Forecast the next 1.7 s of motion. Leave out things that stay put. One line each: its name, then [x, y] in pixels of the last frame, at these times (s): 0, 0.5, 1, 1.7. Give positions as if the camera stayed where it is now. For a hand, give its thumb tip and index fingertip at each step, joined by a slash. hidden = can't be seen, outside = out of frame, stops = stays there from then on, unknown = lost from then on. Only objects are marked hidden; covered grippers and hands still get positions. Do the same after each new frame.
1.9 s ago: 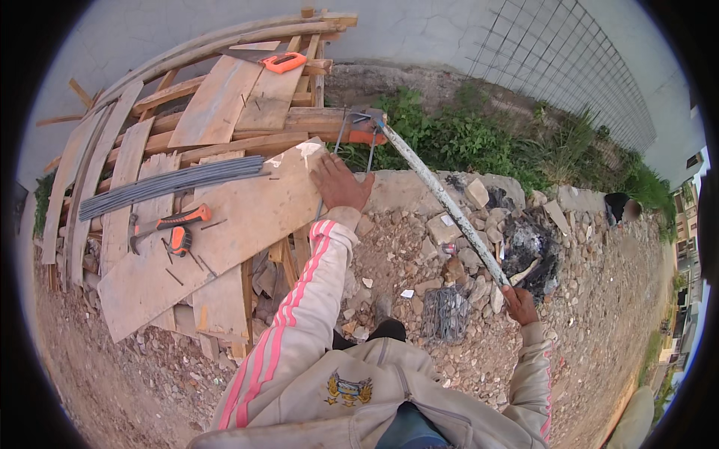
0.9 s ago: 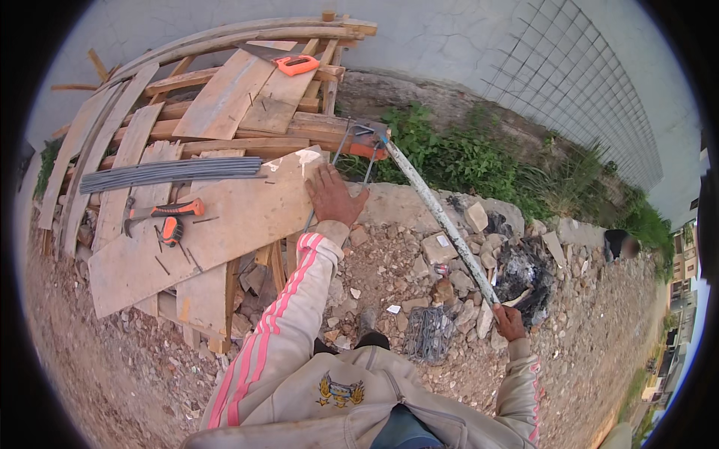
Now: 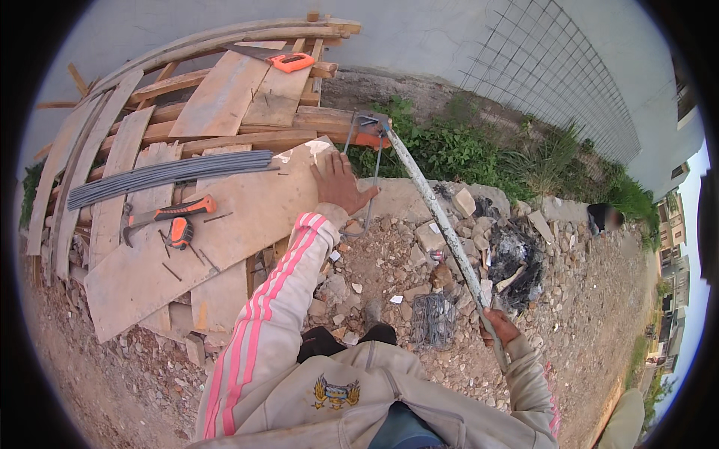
white metal pipe rebar bender with blue tip: [447, 230] [415, 243] [404, 253] [456, 221]
left hand: [376, 189]/[341, 151] [379, 192]/[343, 156] [374, 188]/[336, 153] [371, 182]/[360, 166]
right hand: [487, 307]/[483, 326] [426, 345]/[421, 362] [412, 343]/[409, 350] [450, 316]/[452, 314]

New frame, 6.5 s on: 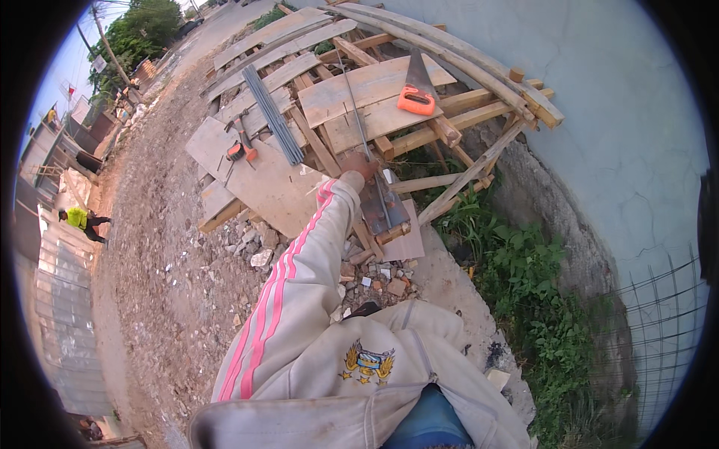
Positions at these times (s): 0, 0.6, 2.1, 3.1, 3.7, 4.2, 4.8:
white metal pipe rebar bender with blue tip: hidden [480, 310] [470, 269] [483, 277] [486, 275] [489, 285] [418, 320]
long thin steel rebar rod: [358, 121] [369, 125] [370, 139] [372, 144] [375, 144] [374, 145] [371, 138]
left hand: [376, 160]/[366, 166] [378, 168]/[367, 173] [382, 169]/[376, 171] [383, 174]/[377, 177] [387, 174]/[385, 177] [392, 170]/[388, 171] [399, 169]/[393, 177]

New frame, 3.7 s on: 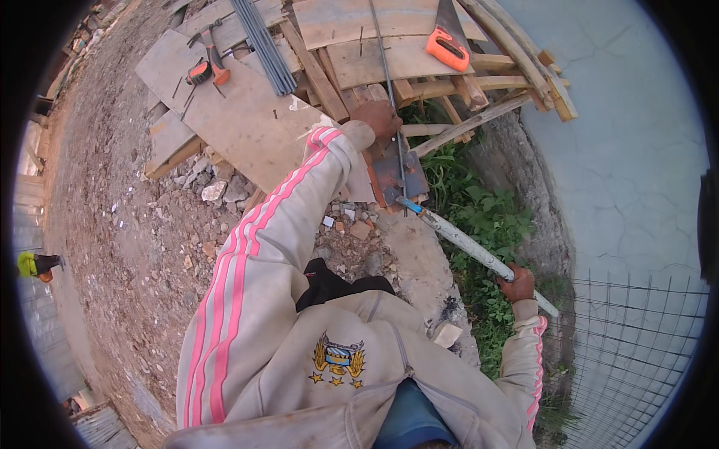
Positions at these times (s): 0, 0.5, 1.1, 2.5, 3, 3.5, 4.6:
white metal pipe rebar bender with blue tip: [474, 249] [477, 261] [409, 293] [348, 324] [325, 309] [249, 254] [397, 323]
long thin steel rebar rod: [389, 84] [392, 87] [391, 78] [378, 74] [337, 53] [337, 53] [387, 79]
left hand: [395, 122]/[388, 123] [404, 120]/[395, 118] [411, 120]/[400, 127] [421, 128]/[410, 136] [257, 367]/[279, 354] [192, 288]/[209, 276] [383, 186]/[423, 166]
right hand: [499, 279]/[506, 270] [497, 299]/[504, 294] [380, 356]/[398, 357] [272, 388]/[277, 396] [225, 348]/[228, 359] [170, 269]/[177, 288] [276, 340]/[288, 342]

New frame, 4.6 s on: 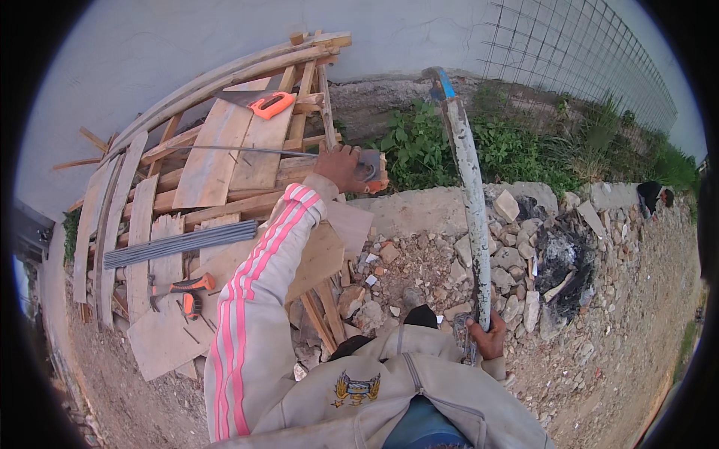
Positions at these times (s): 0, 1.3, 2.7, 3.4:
white metal pipe rebar bender with blue tip: [475, 208] [459, 154] outside [375, 90]
long thin steel rebar rod: [281, 153] [268, 151] hidden [196, 144]
left hand: [362, 189]/[357, 153] [372, 159]/[356, 169] unknown
right hand: [468, 323]/[472, 314] [473, 232]/[477, 232] [366, 129]/[371, 123] [410, 154]/[405, 134]

